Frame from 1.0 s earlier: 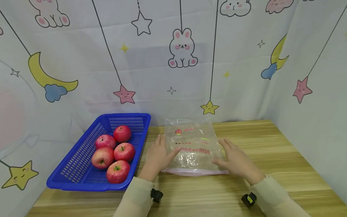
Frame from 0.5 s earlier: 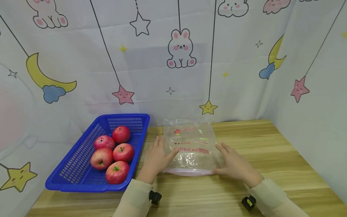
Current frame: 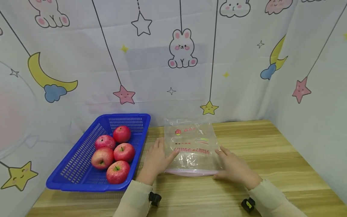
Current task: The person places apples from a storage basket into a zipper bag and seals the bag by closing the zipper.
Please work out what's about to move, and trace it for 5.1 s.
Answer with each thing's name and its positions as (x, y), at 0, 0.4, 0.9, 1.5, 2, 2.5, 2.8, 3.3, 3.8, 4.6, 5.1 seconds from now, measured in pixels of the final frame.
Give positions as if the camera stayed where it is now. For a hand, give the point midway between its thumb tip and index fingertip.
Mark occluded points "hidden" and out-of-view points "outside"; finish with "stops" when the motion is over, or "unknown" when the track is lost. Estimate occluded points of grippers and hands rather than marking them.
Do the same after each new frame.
clear zipper bag with red print: (191, 146) (191, 147) (191, 145) (190, 144) (190, 143) (190, 143) (190, 142) stops
right hand: (210, 161) (212, 163) (212, 162) (213, 160) (212, 157) (212, 154) (213, 152) (213, 150) stops

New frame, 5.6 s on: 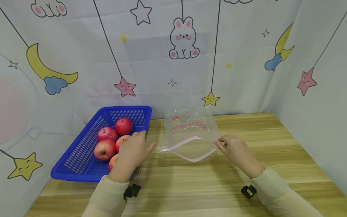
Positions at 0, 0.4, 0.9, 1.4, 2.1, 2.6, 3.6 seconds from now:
left hand: (146, 137) (141, 141) (134, 144) (130, 146) (125, 145) (124, 147) (125, 151)

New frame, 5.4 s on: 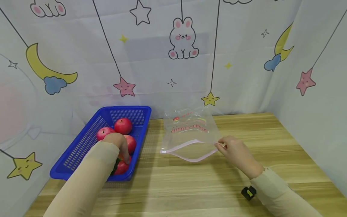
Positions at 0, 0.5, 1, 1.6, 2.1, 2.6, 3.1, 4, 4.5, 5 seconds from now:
red apple: (121, 166) (121, 166) (121, 166) (121, 166) (121, 166) (121, 166) (119, 165) (117, 156) (117, 153) (118, 146)

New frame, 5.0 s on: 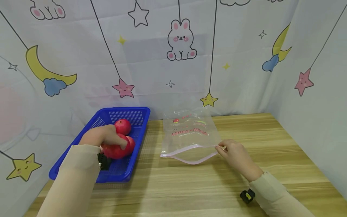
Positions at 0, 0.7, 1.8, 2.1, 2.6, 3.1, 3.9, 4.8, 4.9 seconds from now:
red apple: (117, 147) (125, 143) (128, 141) (128, 141) (130, 140) (133, 138) (137, 136) (145, 139) (147, 140)
left hand: (119, 145) (126, 140) (131, 136) (132, 136) (132, 134) (134, 133) (137, 132) (143, 135) (144, 136)

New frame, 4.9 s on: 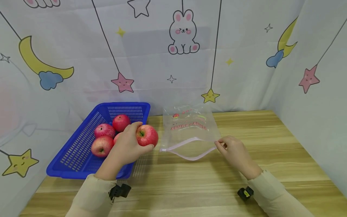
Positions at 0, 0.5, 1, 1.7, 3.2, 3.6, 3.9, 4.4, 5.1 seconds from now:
red apple: (147, 137) (153, 140) (160, 143) (169, 147) (188, 156) (193, 156) stops
left hand: (145, 133) (152, 137) (158, 141) (167, 144) (187, 154) (191, 154) stops
right hand: (212, 142) (212, 141) (212, 141) (214, 137) (215, 134) (215, 134) (215, 135) (213, 138) (212, 143)

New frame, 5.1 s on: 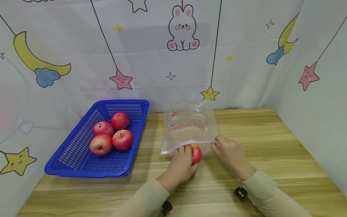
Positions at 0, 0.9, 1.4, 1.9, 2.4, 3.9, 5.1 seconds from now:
red apple: (193, 154) (192, 149) (190, 146) (188, 143) (188, 142) (187, 136) (184, 131)
left hand: (191, 154) (190, 146) (190, 148) (192, 150) (191, 153) (192, 154) (191, 144)

